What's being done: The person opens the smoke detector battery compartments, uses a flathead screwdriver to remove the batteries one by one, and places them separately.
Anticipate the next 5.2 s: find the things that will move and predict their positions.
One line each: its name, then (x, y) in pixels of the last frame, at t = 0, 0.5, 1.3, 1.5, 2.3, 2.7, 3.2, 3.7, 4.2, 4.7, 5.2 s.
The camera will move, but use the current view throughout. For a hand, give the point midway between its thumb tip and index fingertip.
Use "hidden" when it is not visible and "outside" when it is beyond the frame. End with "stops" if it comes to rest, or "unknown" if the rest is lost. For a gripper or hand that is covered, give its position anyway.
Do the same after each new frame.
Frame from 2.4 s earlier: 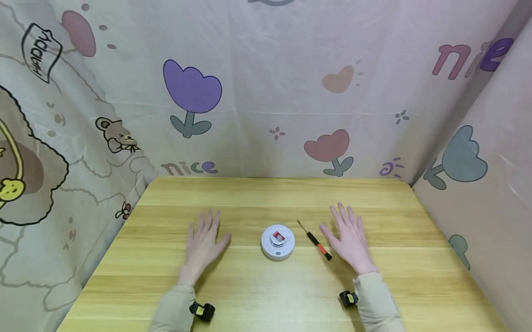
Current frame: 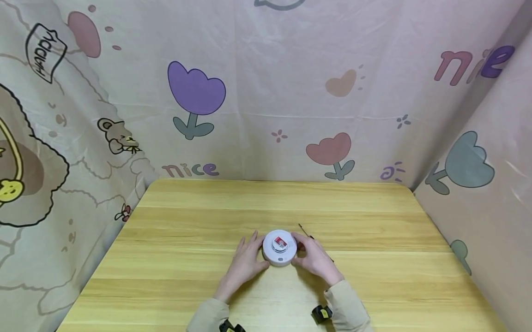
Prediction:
round white smoke detector: (279, 247) (278, 248) (274, 241) (275, 239) (275, 237) (276, 238) (276, 239) (276, 241) stops
left hand: (262, 255) (263, 254) (256, 246) (256, 244) (255, 239) (257, 241) (256, 241) (258, 237) (258, 238) (257, 239) (262, 244)
right hand: (286, 251) (283, 252) (282, 245) (283, 244) (283, 244) (283, 242) (282, 244) (285, 238) (283, 241) (282, 242) (280, 248)

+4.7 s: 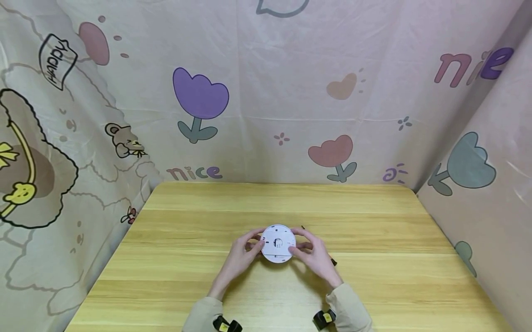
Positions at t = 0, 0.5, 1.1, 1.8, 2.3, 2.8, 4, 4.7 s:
left hand: (260, 240) (265, 245) (266, 249) (268, 248) unknown

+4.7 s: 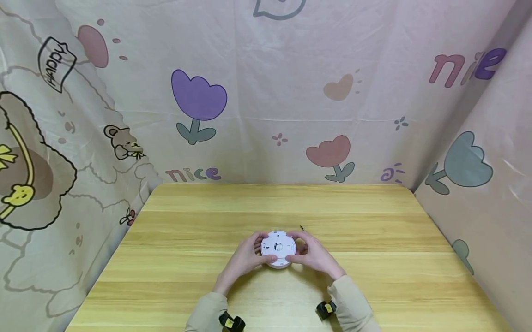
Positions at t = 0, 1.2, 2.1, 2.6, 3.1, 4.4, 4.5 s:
white oblong mounting plate: (278, 247) (279, 247) (279, 248) (281, 247) (295, 243) (328, 231) (329, 231)
right hand: (281, 250) (281, 253) (280, 252) (282, 252) (296, 249) (331, 236) (332, 236)

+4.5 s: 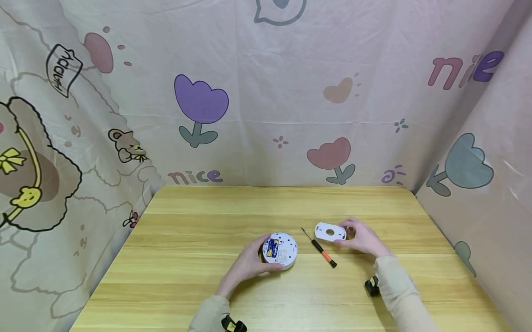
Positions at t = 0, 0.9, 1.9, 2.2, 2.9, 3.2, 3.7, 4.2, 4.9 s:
right hand: (333, 237) (335, 234) (336, 237) (338, 234) (337, 229) (334, 234) (326, 248) (320, 256) (321, 257)

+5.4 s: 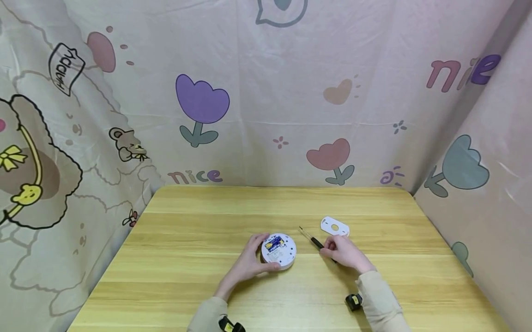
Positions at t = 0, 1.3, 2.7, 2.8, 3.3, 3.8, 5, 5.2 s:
black and orange screwdriver: (319, 245) (317, 233) (302, 234) (302, 234) (298, 233) (299, 233) (308, 232) (310, 233)
left hand: (269, 253) (266, 244) (266, 241) stops
right hand: (319, 255) (320, 235) (301, 232) (299, 232) (292, 231) (293, 232) (308, 231) (310, 233)

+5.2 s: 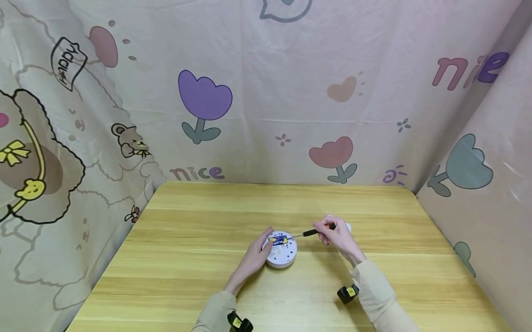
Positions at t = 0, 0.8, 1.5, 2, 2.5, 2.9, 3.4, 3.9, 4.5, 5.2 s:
black and orange screwdriver: (312, 231) (315, 233) (320, 234) stops
left hand: (267, 238) (268, 239) (270, 239) (275, 246) (276, 249) (274, 247) (269, 247) (272, 248) stops
right hand: (312, 231) (316, 232) (320, 233) (320, 236) (317, 238) (318, 241) stops

